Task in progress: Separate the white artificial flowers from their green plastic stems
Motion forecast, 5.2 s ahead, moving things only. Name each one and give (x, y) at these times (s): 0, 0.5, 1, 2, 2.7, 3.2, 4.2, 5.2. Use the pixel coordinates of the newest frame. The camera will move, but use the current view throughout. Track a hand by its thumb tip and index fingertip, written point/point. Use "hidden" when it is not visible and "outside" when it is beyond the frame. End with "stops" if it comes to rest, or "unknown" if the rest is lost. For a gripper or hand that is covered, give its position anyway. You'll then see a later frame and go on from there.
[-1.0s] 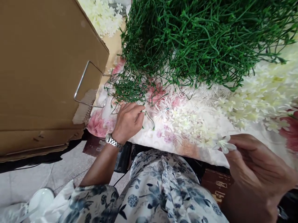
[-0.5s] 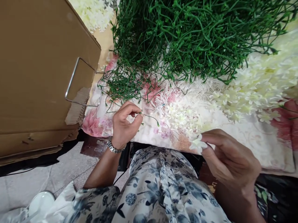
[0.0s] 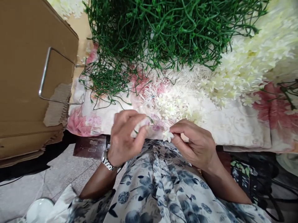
thin green plastic stem: (149, 118) (144, 115) (153, 116) (162, 129) (165, 132) (166, 131) (160, 124) (161, 126)
white artificial flower: (168, 135) (163, 138) (170, 139) (166, 130) (169, 132) (169, 130) (165, 124) (164, 125)
left hand: (145, 126)/(148, 118) (158, 140)/(164, 139) (150, 118)/(153, 121) (161, 127)/(165, 131) (162, 131)/(168, 133) (162, 131)/(168, 133) (158, 125)/(162, 127) (160, 126)/(165, 130)
right hand: (173, 136)/(169, 135) (167, 140)/(163, 138) (175, 140)/(170, 140) (172, 133)/(169, 133) (174, 134)/(171, 134) (175, 133)/(171, 133) (172, 130)/(168, 124) (171, 129)/(166, 129)

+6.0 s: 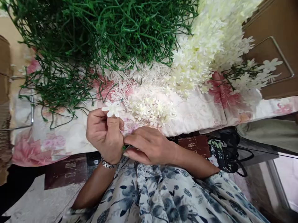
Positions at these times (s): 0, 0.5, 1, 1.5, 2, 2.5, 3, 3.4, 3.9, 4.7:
thin green plastic stem: (124, 147) (137, 138) (136, 128) (141, 122) (144, 116) (150, 113) (149, 119) (149, 124) (150, 126) (147, 127)
white artificial flower: (112, 109) (120, 126) (117, 125) (124, 120) (130, 117) (139, 114) (138, 125) (139, 134) (142, 135) (141, 128)
white artificial flower: hidden hidden hidden (163, 107) (161, 109) (156, 114) (155, 119) (158, 124) (154, 123) (150, 125)
left hand: (117, 112)/(112, 114) (138, 135)/(133, 132) (140, 126)/(140, 127) (142, 120)/(142, 120) (148, 117)/(147, 115) (153, 114)/(151, 114) (152, 122)/(154, 121) (150, 127)/(156, 123) (149, 128)/(154, 126) (143, 129)/(146, 134)
right hand: (126, 152)/(126, 145) (142, 140)/(139, 137) (164, 114)/(159, 110) (166, 105)/(164, 107) (165, 109)/(161, 107) (162, 114)/(157, 111) (161, 120)/(158, 120) (162, 123)/(160, 123) (159, 126)/(157, 125) (155, 126)/(153, 128)

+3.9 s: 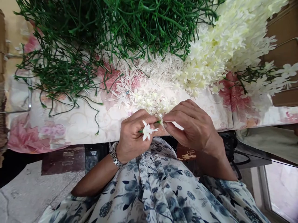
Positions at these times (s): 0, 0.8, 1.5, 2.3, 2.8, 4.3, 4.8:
thin green plastic stem: (157, 123) (153, 124) (152, 122) (150, 124) (149, 125) hidden hidden
white artificial flower: (148, 131) (147, 124) (146, 123) (140, 128) (143, 129) hidden hidden
white artificial flower: (162, 120) (157, 121) (156, 122) (155, 123) (154, 123) hidden hidden
thin green plastic stem: (97, 113) (97, 113) (97, 113) (97, 113) (97, 113) (97, 113) (140, 121)
left hand: (156, 124)/(161, 123) (149, 125)/(152, 131) (149, 125)/(151, 131) (149, 126)/(153, 127) (148, 127)/(152, 131) (95, 121)/(92, 122) (116, 133)/(118, 134)
right hand: (166, 124)/(165, 122) (162, 123)/(160, 125) (160, 123)/(159, 125) (161, 125)/(157, 124) (160, 125)/(155, 126) unknown

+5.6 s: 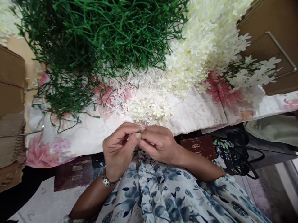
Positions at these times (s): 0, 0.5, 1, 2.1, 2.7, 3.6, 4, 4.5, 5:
thin green plastic stem: (140, 132) (133, 124) (148, 125) (156, 128) (157, 130) (156, 129) (155, 129) (153, 129) (153, 125)
white artificial flower: hidden (175, 109) (174, 112) (162, 126) (160, 127) (158, 129) (157, 130) (155, 129) (155, 125)
left hand: (139, 134)/(141, 133) (137, 125)/(137, 124) (149, 125)/(148, 124) (154, 130)/(157, 129) (153, 131)/(157, 132) (151, 131)/(155, 132) (151, 131)/(155, 132) (150, 130)/(153, 134) (150, 128)/(154, 131)
right hand: (138, 143)/(140, 147) (182, 112)/(178, 104) (183, 112)/(179, 113) (169, 127)/(165, 127) (164, 130)/(162, 129) (163, 130)/(160, 130) (161, 130)/(158, 130) (159, 129)/(156, 130) (160, 127)/(156, 127)

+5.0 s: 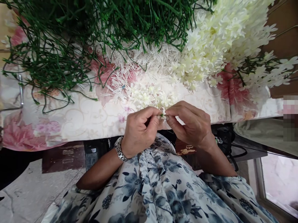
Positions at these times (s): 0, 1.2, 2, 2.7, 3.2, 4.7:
thin green plastic stem: (160, 115) (156, 118) (155, 117) (156, 117) (143, 113) (126, 134)
white artificial flower: (163, 115) (160, 118) (158, 117) (158, 118) (147, 108) (110, 149)
left hand: (158, 118)/(162, 121) (155, 120)/(157, 124) (152, 118)/(154, 124) (151, 119)/(153, 126) (145, 110)/(143, 111) (153, 128)/(154, 120)
right hand: (169, 118)/(165, 118) (165, 120)/(161, 120) (163, 119)/(159, 118) (163, 119)/(159, 120) (169, 118)/(166, 102) (151, 136)/(146, 133)

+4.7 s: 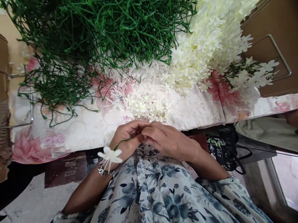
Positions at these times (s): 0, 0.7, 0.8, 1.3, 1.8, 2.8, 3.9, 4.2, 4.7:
thin green plastic stem: (125, 141) (141, 134) (137, 135) (141, 137) (142, 138) (160, 124) (161, 129) (159, 128) (157, 127)
white artificial flower: (110, 155) (131, 121) (125, 123) (128, 140) (134, 136) (143, 129) (151, 142) (149, 140) (147, 137)
white artificial flower: hidden hidden hidden hidden hidden (173, 120) (165, 128) (161, 126) (159, 126)
left hand: (149, 134)/(150, 126) (155, 136)/(157, 134) (154, 137)/(153, 135) (147, 131)/(150, 129) unknown
right hand: (148, 142)/(143, 139) (151, 143)/(146, 139) (151, 143)/(145, 139) (152, 141)/(146, 137) (156, 139)/(149, 137) (178, 122)/(175, 122) (168, 130)/(166, 130) (166, 129)/(163, 130) (163, 128)/(160, 129)

